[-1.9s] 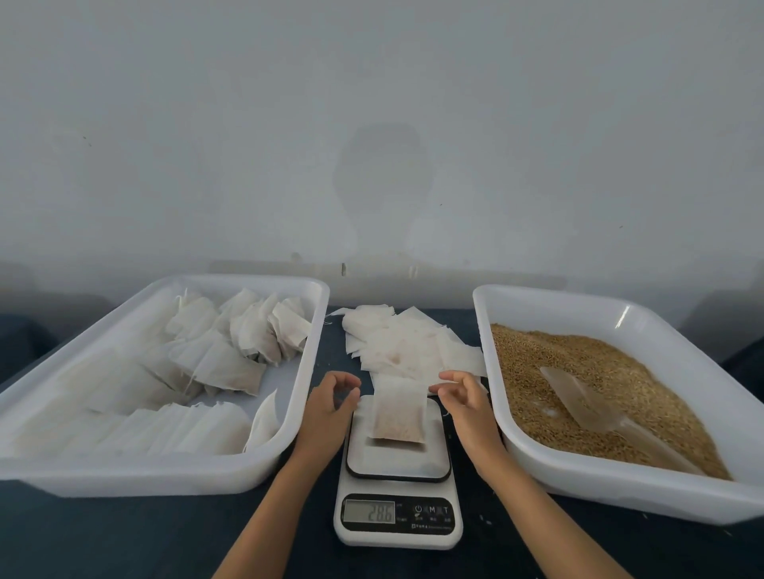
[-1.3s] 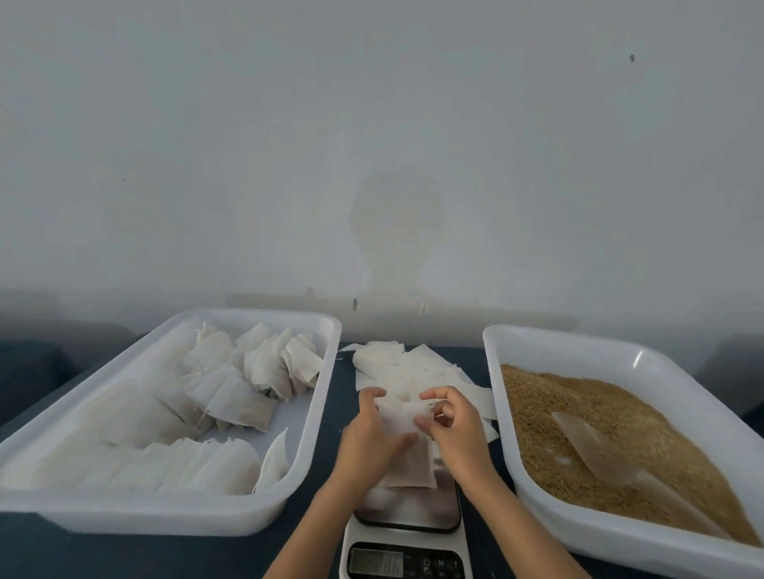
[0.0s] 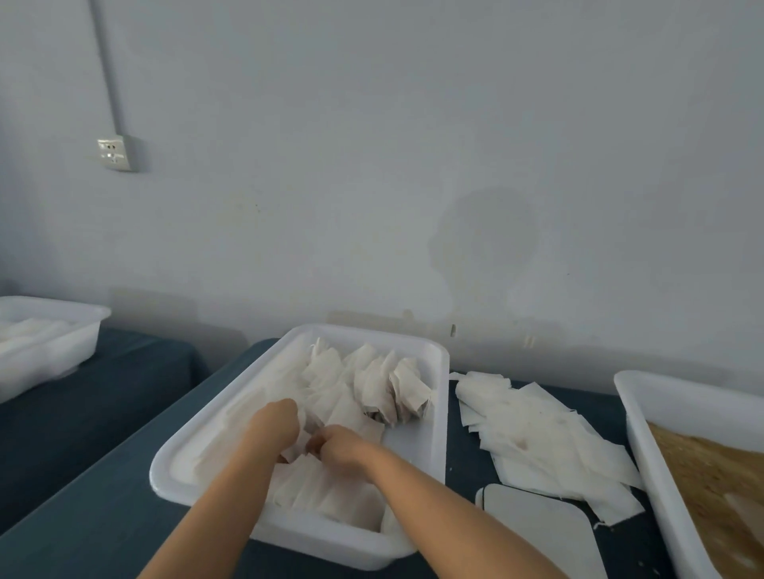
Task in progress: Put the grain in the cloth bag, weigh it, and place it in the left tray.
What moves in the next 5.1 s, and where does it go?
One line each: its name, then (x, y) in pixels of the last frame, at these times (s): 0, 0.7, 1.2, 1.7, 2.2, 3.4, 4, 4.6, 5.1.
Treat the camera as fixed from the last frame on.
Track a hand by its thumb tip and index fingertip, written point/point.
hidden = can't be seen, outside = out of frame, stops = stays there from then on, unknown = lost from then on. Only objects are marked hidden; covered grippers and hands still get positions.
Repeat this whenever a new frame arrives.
white cloth bag: hidden hidden (552, 436) (670, 387) outside outside outside outside outside
clear plastic scoop: (750, 516) (750, 516) (750, 516) (750, 516) (750, 516) (750, 516) (750, 516) outside outside
left hand: (282, 439)/(302, 426) (465, 393)/(458, 387) (492, 427)/(490, 431) (549, 409)/(550, 408) outside outside outside outside outside/(762, 518)
right hand: (321, 452)/(308, 452) (558, 402)/(551, 390) (595, 445)/(587, 437) (695, 375)/(718, 387) outside outside outside outside outside

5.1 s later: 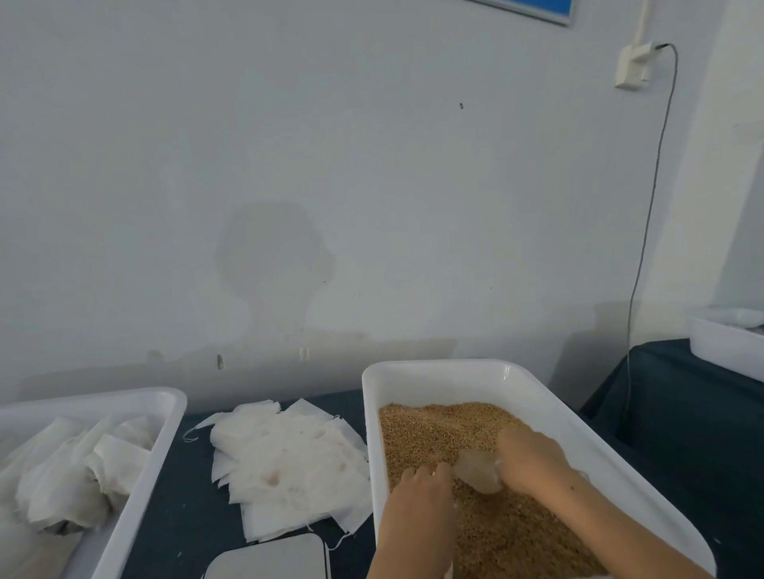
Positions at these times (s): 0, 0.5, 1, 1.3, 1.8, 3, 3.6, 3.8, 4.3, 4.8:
white cloth bag: (453, 528) (453, 497) (457, 511) (458, 514) (457, 529) hidden (442, 503) (443, 506) (444, 515) (444, 501)
clear plastic scoop: (487, 472) (473, 441) (532, 451) (528, 456) (515, 453) (471, 481) (505, 440) (508, 443) (497, 441) (502, 467)
left hand: (445, 484)/(445, 471) (448, 473)/(454, 470) (460, 479)/(464, 468) (463, 498)/(458, 493) (471, 501)/(459, 499) (425, 481)/(439, 466) (440, 480)/(436, 486) (447, 481)/(441, 489) (451, 483)/(447, 489) (436, 464)/(435, 465)
right hand: (510, 459)/(506, 469) (485, 449)/(492, 453) (570, 462)/(568, 456) (560, 452)/(547, 440) (549, 431)/(530, 420) (495, 475)/(493, 489) (538, 447)/(533, 437) (537, 438)/(525, 425) (520, 421)/(504, 412) (521, 474)/(524, 475)

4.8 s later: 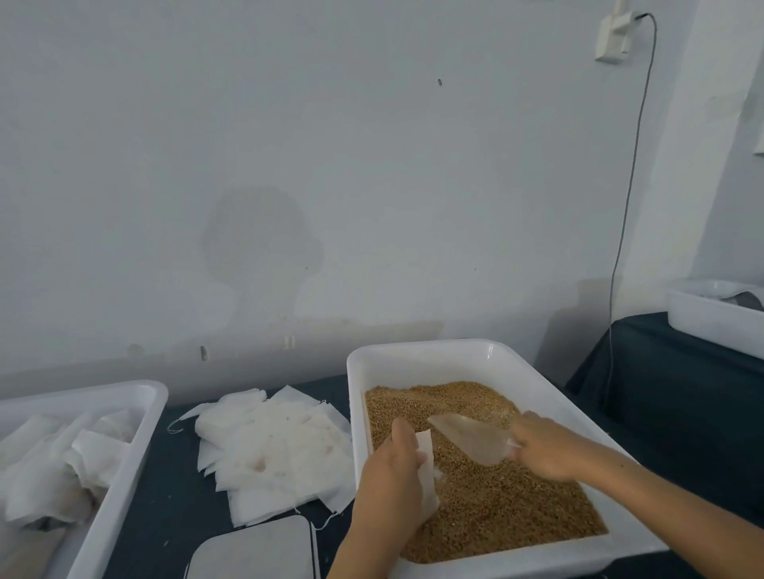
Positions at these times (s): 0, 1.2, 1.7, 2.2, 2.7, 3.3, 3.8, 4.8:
white cloth bag: (426, 478) (260, 485) (253, 544) (256, 550) (256, 550) (256, 552) (355, 423) (478, 453)
clear plastic scoop: (485, 442) (468, 472) stops
left hand: (418, 442)/(416, 443) (259, 489)/(250, 484) (239, 537)/(219, 572) (163, 542)/(173, 539) (165, 551)/(178, 543) (279, 499)/(266, 497) (354, 376)/(337, 389) (438, 438)/(433, 450)
right hand: (502, 448)/(505, 449) (246, 491)/(255, 473) (254, 531)/(265, 534) (311, 511)/(298, 494) (307, 515)/(295, 499) (277, 553)/(279, 496) (304, 509)/(339, 433) (486, 465)/(489, 441)

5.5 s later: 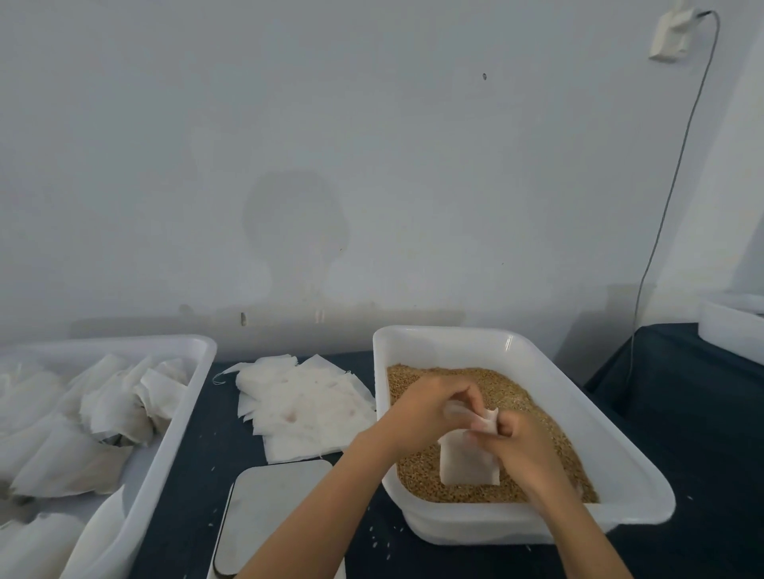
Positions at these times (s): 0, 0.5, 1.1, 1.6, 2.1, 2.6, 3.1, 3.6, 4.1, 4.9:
white cloth bag: (469, 451) (415, 399) (289, 474) (289, 481) (289, 481) (290, 477) (228, 411) (11, 479) outside outside
left hand: (480, 421)/(480, 414) (395, 360)/(395, 368) (261, 442)/(258, 450) (239, 450)/(248, 439) (224, 462)/(230, 451) (268, 457)/(259, 441) (219, 398)/(214, 408) outside outside (146, 408)/(140, 410)
right hand: (462, 434)/(479, 447) (406, 383)/(416, 385) (276, 452)/(293, 457) (324, 449)/(316, 435) (337, 454)/(329, 439) (314, 455)/(315, 433) (226, 393)/(231, 370) (49, 469)/(46, 464) (2, 530)/(25, 508) (280, 437)/(305, 391)

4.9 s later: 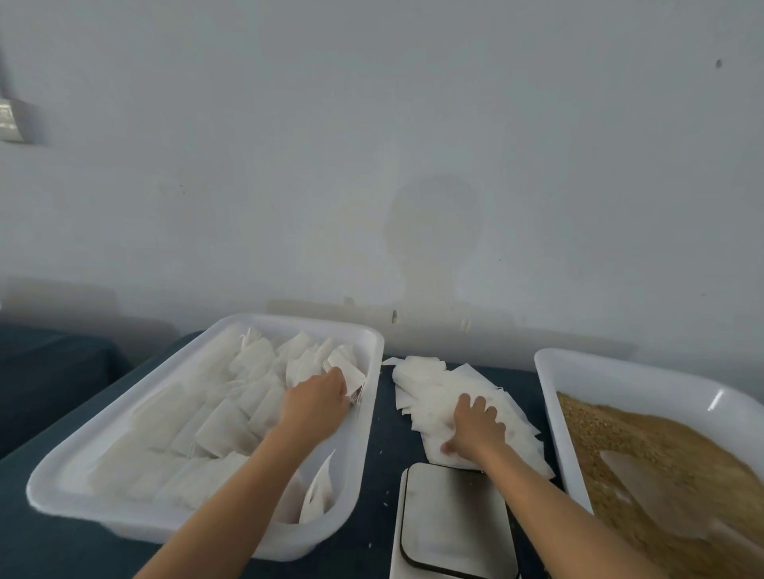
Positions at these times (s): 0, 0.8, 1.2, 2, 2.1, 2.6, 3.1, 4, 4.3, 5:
white cloth bag: hidden (499, 378) (620, 401) (692, 492) (692, 493) (698, 500) (688, 503) (669, 495) stops
left hand: (344, 386)/(338, 387) (436, 368)/(435, 360) (605, 419)/(585, 377) (686, 501)/(680, 460) (690, 473)/(656, 423) (666, 450)/(661, 434) (655, 447)/(659, 448) (659, 447)/(670, 473) (661, 450)/(675, 477) (655, 460)/(658, 483)
right hand: (440, 440)/(463, 399) (518, 371)/(512, 364) (644, 401)/(624, 391) (682, 453)/(672, 452) (683, 452)/(678, 452) (688, 454)/(689, 453) (679, 448)/(684, 459) (675, 448)/(677, 472) (669, 453)/(670, 475) (666, 463)/(668, 479)

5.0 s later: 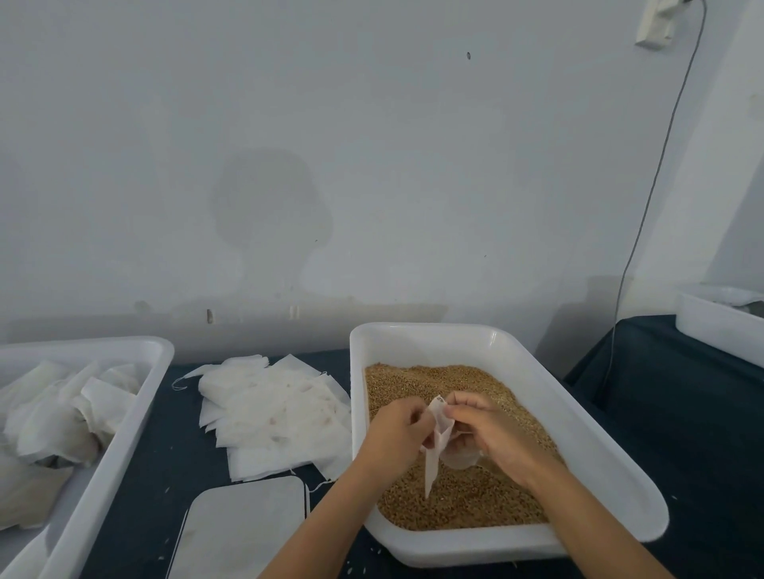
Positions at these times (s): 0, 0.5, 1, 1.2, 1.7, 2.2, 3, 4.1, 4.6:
white cloth bag: (436, 444) (437, 451) (441, 459) (436, 433) (407, 378) (410, 399) (436, 412) (414, 430) (401, 391)
clear plastic scoop: (463, 454) (463, 454) (463, 454) (470, 449) (483, 455) (461, 476) (505, 402) (496, 379) (472, 450)
left hand: (429, 412)/(429, 434) (428, 422)/(440, 419) (457, 427)/(452, 429) (448, 419)/(441, 417) (413, 385)/(416, 388) (409, 389)/(415, 387) (434, 416)/(432, 415) (418, 399)/(416, 405) (387, 363)/(384, 369)
right hand: (438, 412)/(439, 427) (443, 415)/(448, 432) (472, 410)/(466, 424) (478, 466)/(494, 455) (519, 433)/(521, 427) (496, 484)/(504, 463) (550, 408)/(561, 394) (552, 352)/(539, 347) (497, 458)/(501, 447)

